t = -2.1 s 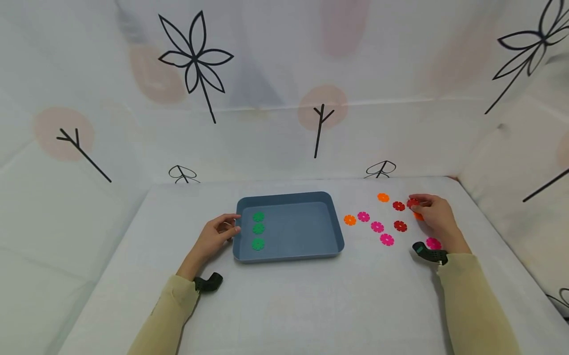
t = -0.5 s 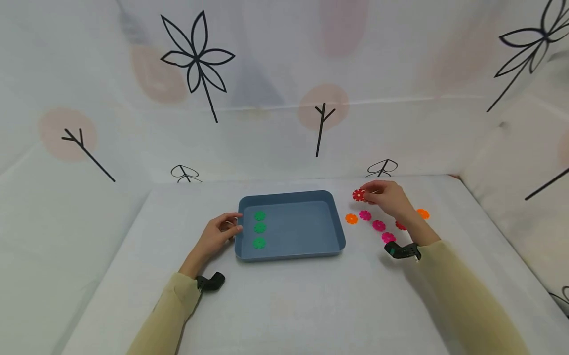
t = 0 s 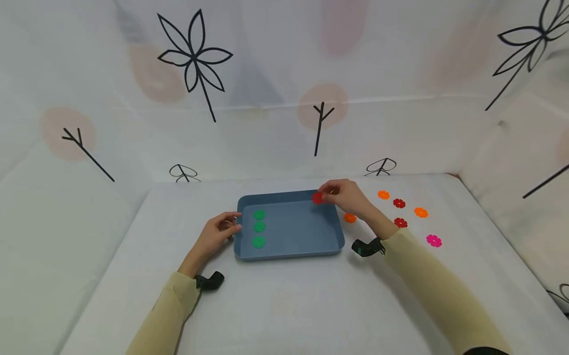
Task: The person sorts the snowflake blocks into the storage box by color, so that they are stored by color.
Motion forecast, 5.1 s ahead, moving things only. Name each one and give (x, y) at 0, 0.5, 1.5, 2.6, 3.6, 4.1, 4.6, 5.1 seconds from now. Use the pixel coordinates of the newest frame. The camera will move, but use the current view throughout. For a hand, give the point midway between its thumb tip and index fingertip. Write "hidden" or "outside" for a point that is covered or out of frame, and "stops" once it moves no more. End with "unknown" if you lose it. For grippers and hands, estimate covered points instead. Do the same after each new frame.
red snowflake block: (318, 198) (294, 201) (277, 208) (275, 214) stops
right hand: (329, 195) (305, 198) (288, 206) (286, 210) (284, 215) (285, 214) (284, 212) (303, 201)

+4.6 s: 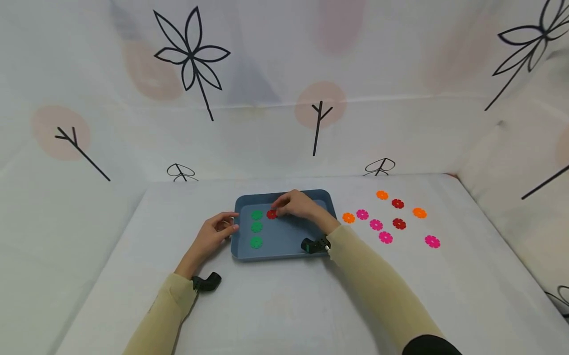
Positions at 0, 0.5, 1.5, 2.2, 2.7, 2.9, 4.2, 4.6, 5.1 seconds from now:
right hand: (282, 211) (301, 200) (397, 192) (406, 202) (406, 202) (405, 202) (407, 203) (410, 200) (412, 197)

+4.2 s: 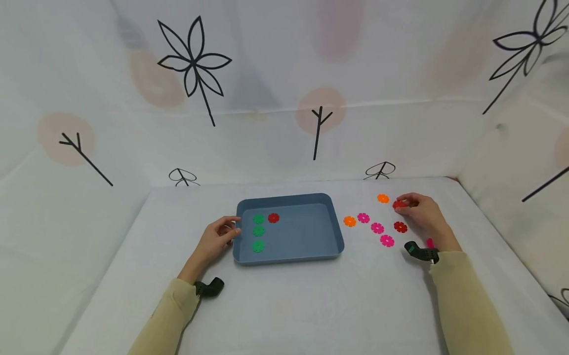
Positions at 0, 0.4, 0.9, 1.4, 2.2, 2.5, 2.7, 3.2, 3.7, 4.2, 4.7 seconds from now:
red snowflake block: (398, 205) (399, 206) (401, 205) (398, 198) (337, 208) (320, 213) (307, 216) (289, 217) (282, 220) (276, 227) (275, 227)
right hand: (408, 206) (410, 203) (413, 199) (411, 192) (349, 206) (331, 211) (318, 213) (299, 214) (293, 218) (285, 223) (285, 223)

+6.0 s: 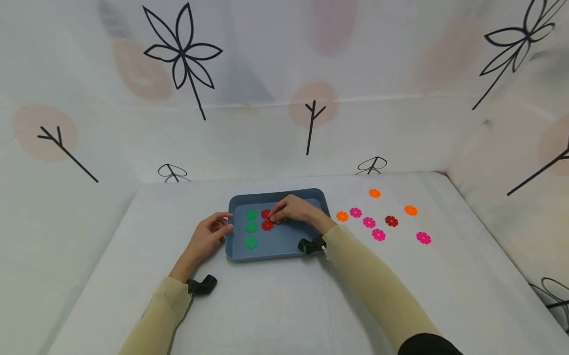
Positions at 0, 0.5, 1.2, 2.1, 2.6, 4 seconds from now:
right hand: (277, 219) (278, 218) (298, 205) (377, 200) (397, 214) (397, 218)

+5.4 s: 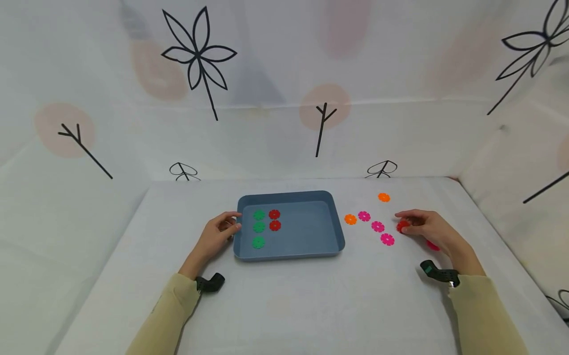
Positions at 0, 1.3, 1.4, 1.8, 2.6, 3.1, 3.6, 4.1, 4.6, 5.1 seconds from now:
red snowflake block: (404, 226) (399, 224) (400, 222) (396, 215) (361, 204) (331, 202) (303, 212) (284, 222) (278, 235) (278, 237)
right hand: (408, 223) (410, 219) (411, 217) (409, 213) (374, 202) (342, 200) (313, 208) (293, 219) (288, 231) (287, 234)

